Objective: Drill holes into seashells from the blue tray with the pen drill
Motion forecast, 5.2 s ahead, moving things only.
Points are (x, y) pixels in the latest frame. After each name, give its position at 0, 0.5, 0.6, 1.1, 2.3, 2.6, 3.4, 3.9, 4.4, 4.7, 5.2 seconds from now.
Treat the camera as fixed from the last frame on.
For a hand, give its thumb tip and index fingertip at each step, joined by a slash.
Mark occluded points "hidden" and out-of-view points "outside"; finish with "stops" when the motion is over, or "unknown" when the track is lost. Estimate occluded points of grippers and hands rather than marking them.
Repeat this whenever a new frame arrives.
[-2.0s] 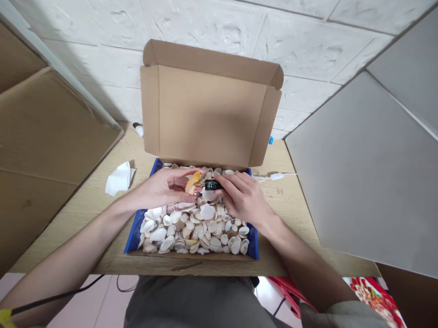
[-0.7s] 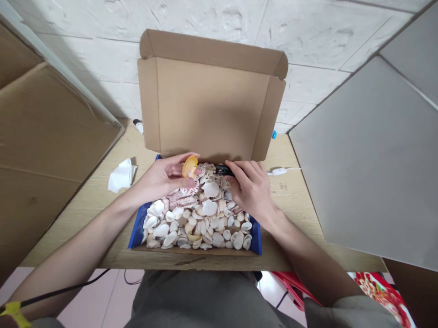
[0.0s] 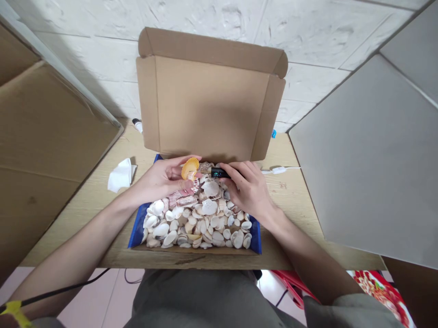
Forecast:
orange scallop shell: (190, 169) (194, 176) (194, 176) (194, 174) (197, 177) (197, 177) (197, 178) (197, 178) (196, 177) (197, 175) (193, 170)
black pen drill: (222, 173) (220, 174) (220, 174) (218, 177) (215, 182) (215, 182) (215, 182) (215, 182) (215, 182) (215, 182) (219, 174)
left hand: (198, 184)/(201, 159) (198, 194)/(206, 168) (198, 193)/(205, 167) (199, 194)/(205, 167) (198, 196)/(206, 170) (199, 196)/(207, 169) (198, 195)/(206, 169) (198, 195)/(207, 169) (198, 192)/(207, 168) (198, 187)/(207, 168) (195, 177)/(203, 161)
right hand: (224, 178)/(219, 165) (232, 178)/(215, 166) (232, 178)/(215, 166) (221, 183)/(215, 170) (215, 190)/(212, 176) (215, 190)/(213, 175) (216, 189)/(212, 175) (215, 189)/(213, 175) (216, 189)/(212, 176) (216, 189)/(212, 176) (222, 181)/(215, 167)

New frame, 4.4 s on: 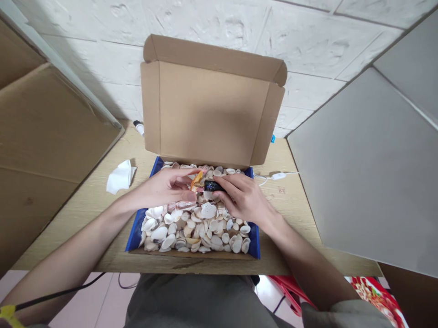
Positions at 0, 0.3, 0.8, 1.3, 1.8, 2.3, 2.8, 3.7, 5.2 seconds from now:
orange scallop shell: (196, 180) (197, 179) (194, 173) (193, 169) (191, 169) (192, 171) (193, 174) stops
black pen drill: (215, 186) (215, 186) (219, 178) (225, 174) (224, 174) (224, 174) stops
left hand: (198, 195)/(207, 172) (198, 190)/(208, 171) (196, 180)/(204, 164) (194, 176)/(200, 155) (191, 176)/(201, 155) (193, 176)/(201, 159) (194, 178)/(204, 162) (195, 185)/(202, 160) (194, 182)/(203, 161)
right hand: (216, 192)/(212, 179) (216, 193)/(212, 179) (222, 185)/(215, 171) (227, 180)/(223, 167) (226, 180)/(222, 167) (228, 179)/(222, 167) (231, 178)/(221, 167) (231, 179)/(220, 167) (228, 182)/(219, 171)

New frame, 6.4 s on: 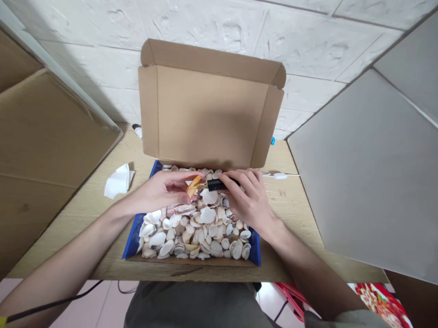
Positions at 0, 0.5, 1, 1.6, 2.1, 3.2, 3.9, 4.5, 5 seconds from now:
orange scallop shell: (194, 187) (191, 177) (191, 178) (191, 177) (191, 178) (192, 178) (191, 177) (195, 181) (196, 182)
left hand: (193, 198)/(204, 175) (193, 189)/(201, 165) (193, 190)/(200, 166) (193, 190)/(201, 167) (193, 191)/(201, 168) (194, 191)/(202, 167) (194, 189)/(201, 166) (198, 195)/(204, 171) (199, 196)/(205, 170)
right hand: (229, 187)/(218, 175) (224, 186)/(221, 175) (229, 184)/(222, 172) (222, 187)/(219, 173) (222, 187)/(221, 174) (226, 183)/(221, 171) (225, 187)/(219, 173) (213, 197)/(213, 182) (213, 197)/(214, 182)

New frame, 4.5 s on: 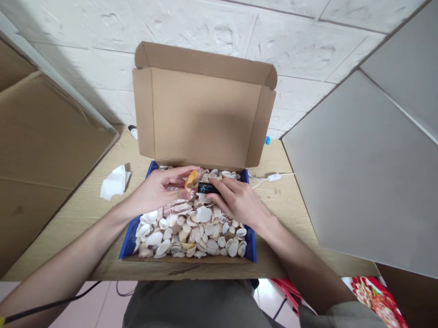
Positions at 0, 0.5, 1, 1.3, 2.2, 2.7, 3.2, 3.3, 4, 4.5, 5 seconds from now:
orange scallop shell: (191, 180) (192, 182) (194, 181) (193, 182) (172, 181) (173, 187) (176, 202) stops
black pen drill: (209, 188) (209, 188) (211, 186) (211, 186) (226, 175) (224, 175) (225, 176) (224, 176) (222, 176) (221, 177) (219, 177)
left hand: (193, 194)/(200, 171) (194, 196)/(200, 170) (193, 188)/(200, 168) (193, 196)/(201, 172) (177, 192)/(180, 171) (177, 180)/(181, 177) (177, 186)/(193, 187) (181, 189)/(198, 193) (155, 179)/(156, 189) (162, 185)/(168, 190) (187, 181)/(186, 187)
right hand: (208, 197)/(208, 182) (209, 197)/(209, 181) (212, 194)/(210, 179) (212, 195)/(210, 179) (224, 178)/(223, 171) (224, 178)/(222, 171) (224, 178)/(222, 172) (224, 178)/(221, 172) (223, 178)/(219, 172) (221, 179)/(218, 173) (218, 180)/(216, 174)

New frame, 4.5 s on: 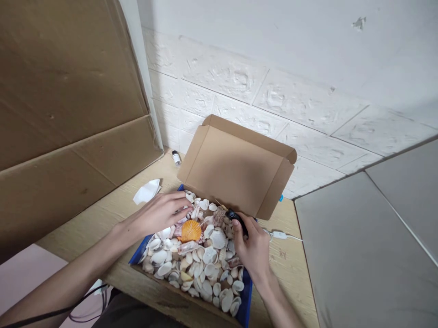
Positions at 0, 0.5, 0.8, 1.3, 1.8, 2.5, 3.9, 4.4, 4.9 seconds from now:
left hand: (189, 207)/(189, 213) (206, 210)/(203, 215) (210, 202)/(206, 206) (212, 203)/(212, 205) (212, 200)/(214, 203) (212, 210)/(217, 210) unknown

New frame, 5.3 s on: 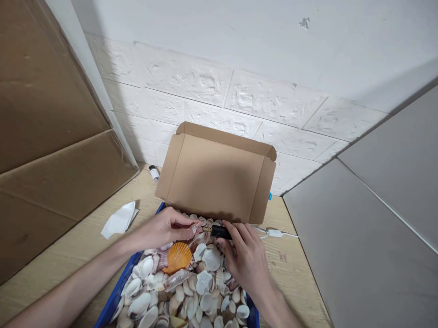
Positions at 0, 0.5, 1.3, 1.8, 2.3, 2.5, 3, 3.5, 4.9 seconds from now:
black pen drill: (222, 232) (221, 235) (222, 235) (221, 233) (222, 234) (223, 233) (222, 234) (215, 244) (224, 233)
left hand: (200, 232)/(205, 238) (200, 233)/(201, 240) (199, 233)/(203, 238) (200, 232)/(207, 229) (199, 229)/(206, 218) (200, 231)/(206, 223) (199, 237)/(207, 225) (199, 248)/(208, 233) (199, 233)/(208, 221)
right hand: (222, 236)/(220, 222) (221, 239)/(220, 229) (220, 238)/(221, 228) (221, 239)/(222, 224) (222, 239)/(223, 223) (222, 239)/(223, 224) (223, 240)/(223, 225) (213, 250)/(215, 234) (222, 239)/(224, 224)

